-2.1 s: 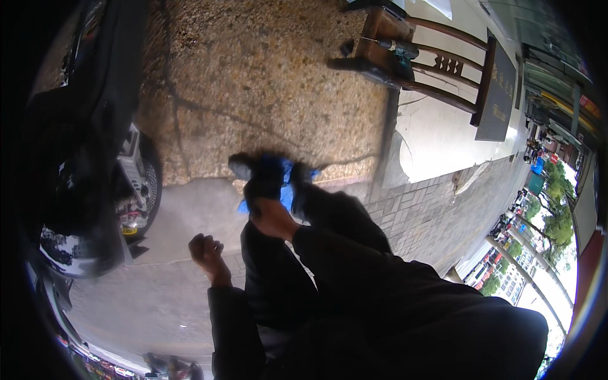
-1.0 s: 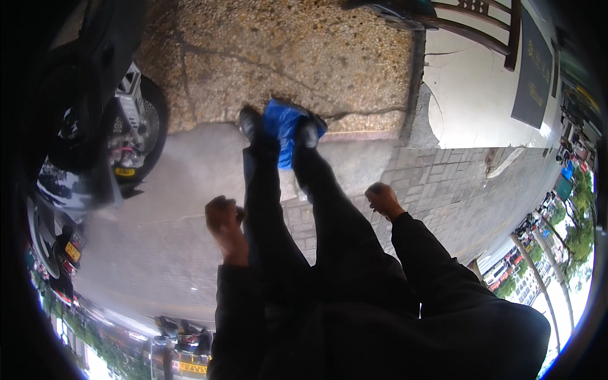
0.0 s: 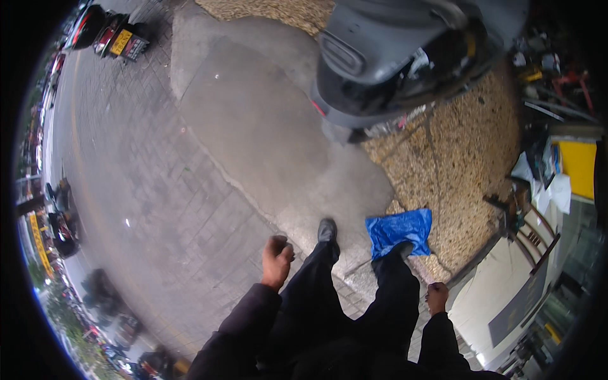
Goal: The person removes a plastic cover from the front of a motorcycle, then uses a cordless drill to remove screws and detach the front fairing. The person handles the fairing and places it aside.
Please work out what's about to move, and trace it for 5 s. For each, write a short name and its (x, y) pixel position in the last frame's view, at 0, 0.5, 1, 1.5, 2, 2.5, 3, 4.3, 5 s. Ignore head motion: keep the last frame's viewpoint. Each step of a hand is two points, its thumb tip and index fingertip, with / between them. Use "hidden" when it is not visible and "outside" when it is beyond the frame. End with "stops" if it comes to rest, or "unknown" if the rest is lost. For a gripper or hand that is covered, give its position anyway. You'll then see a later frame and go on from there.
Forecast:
left hand: (290, 247)/(288, 241) (227, 208)/(226, 206) (176, 153)/(176, 153) (159, 92)/(160, 92) (182, 43)/(184, 46) (200, 40)/(202, 42) (201, 38)/(203, 41) (235, 2)/(237, 3) (211, 17)/(214, 18)
right hand: (430, 286)/(429, 287) (373, 235)/(377, 238) (294, 141)/(300, 147) (266, 100)/(270, 105) (265, 63)/(265, 69) (231, 99)/(230, 105) (237, 86)/(234, 92) (261, 64)/(259, 71) (224, 95)/(222, 100)

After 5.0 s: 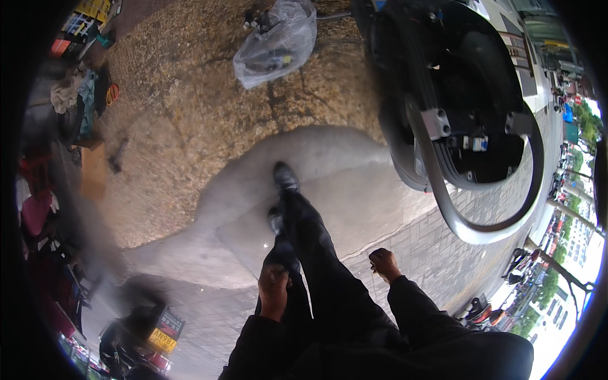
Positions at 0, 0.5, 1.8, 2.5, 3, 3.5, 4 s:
left hand: (286, 273)/(283, 268) (324, 279)/(320, 275) (456, 236)/(454, 234) (470, 212)/(468, 210) (470, 212)/(467, 211) (461, 194)/(458, 191) (449, 163)/(446, 156)
right hand: (370, 256)/(370, 258) (390, 283)/(388, 284) (421, 287)/(418, 288) (462, 226)/(459, 228) (461, 186)/(457, 186) (452, 168)/(448, 164) (447, 172)/(444, 172)

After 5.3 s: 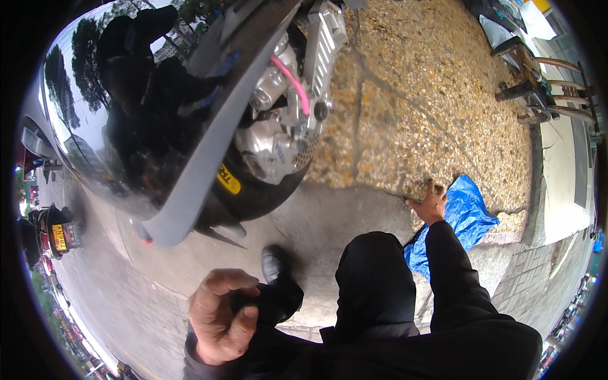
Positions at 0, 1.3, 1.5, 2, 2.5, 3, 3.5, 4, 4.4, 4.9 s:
left hand: (254, 308)/(246, 281) (304, 7)/(301, 13) (298, 3)/(298, 11) outside outside (296, 4)/(293, 7) (373, 13)/outside (472, 55)/(455, 5) (462, 61)/(443, 6) (466, 59)/(448, 7)
right hand: (409, 204)/(434, 179) (449, 203)/(461, 197) stops

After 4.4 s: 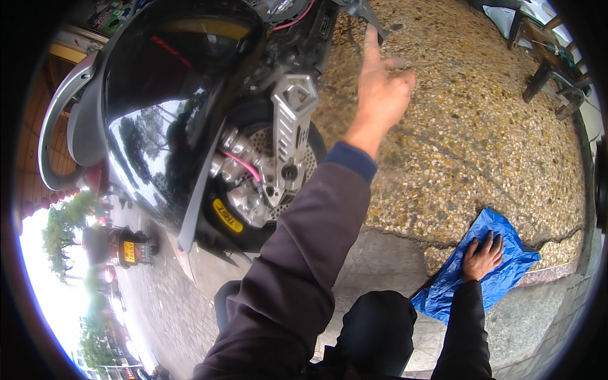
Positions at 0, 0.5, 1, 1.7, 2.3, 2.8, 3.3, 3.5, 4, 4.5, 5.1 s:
blue plastic sheet: (478, 266) (478, 266) (478, 266) (460, 258) (457, 236) stops
grey plastic fairing panel: (363, 11) (361, 13) (267, 26) stops
left hand: (409, 81)/(368, 32) (412, 77)/(372, 30) (337, 68)/(316, 39) (294, 83)/(279, 69) (303, 100)/(287, 75) (298, 101)/(277, 74) (294, 106)/(285, 80) (297, 108)/(296, 82) (294, 104)/(267, 81) (302, 106)/(271, 78) (309, 107)/(280, 74)
right hand: (478, 240)/(494, 232) (475, 241)/(492, 233) (475, 243)/(492, 233) (443, 232)/(462, 220) (390, 184)/(395, 179) (396, 196)/(398, 191) (396, 199)/(398, 192) stops

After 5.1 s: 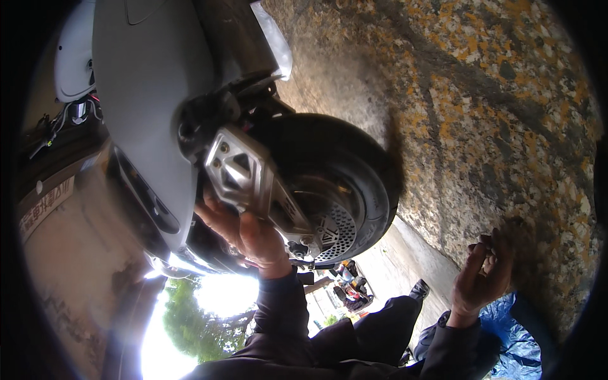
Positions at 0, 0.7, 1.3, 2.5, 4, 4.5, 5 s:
grey plastic fairing panel: (152, 85) (152, 85) (100, 50) (65, 52) (107, 38) stops
left hand: (244, 218)/(192, 191) (254, 213)/(207, 185) (197, 326)/(137, 254) (227, 293)/(200, 236) (244, 121)/(243, 97) (244, 122)/(244, 93) (238, 128)/(233, 104)
right hand: (480, 249)/(494, 232) (493, 230)/(500, 216) (498, 246)/(508, 232) (107, 267)/(80, 245) (125, 271)/(88, 249) (131, 269)/(92, 245) (130, 270)/(90, 248)

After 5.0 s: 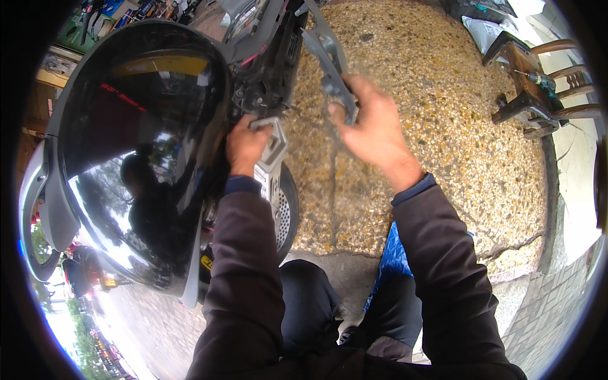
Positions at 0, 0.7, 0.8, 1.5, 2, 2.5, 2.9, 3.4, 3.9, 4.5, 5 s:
grey plastic fairing panel: (328, 55) (328, 55) (328, 56) (326, 58) (253, 92) stops
small dark fastener: hidden hidden hidden hidden hidden hidden hidden hidden (348, 87) (348, 91) (358, 139)
left hand: (268, 127)/(256, 116) (269, 129)/(257, 116) (270, 128)/(257, 117) (245, 119)/(242, 120) (209, 127)/(213, 121) (332, 145)/(323, 141) (334, 131)/(315, 124) (334, 132)/(318, 125) (277, 115)/(271, 113) (350, 95)/(346, 89) (363, 125)/(362, 124)
right hand: (336, 108)/(341, 79) (339, 108)/(344, 79) (340, 107)/(344, 79) (336, 107)/(343, 77) (365, 135)/(369, 120) (411, 187)/(412, 187) (412, 188)/(412, 186) (431, 111)/(433, 110) stops

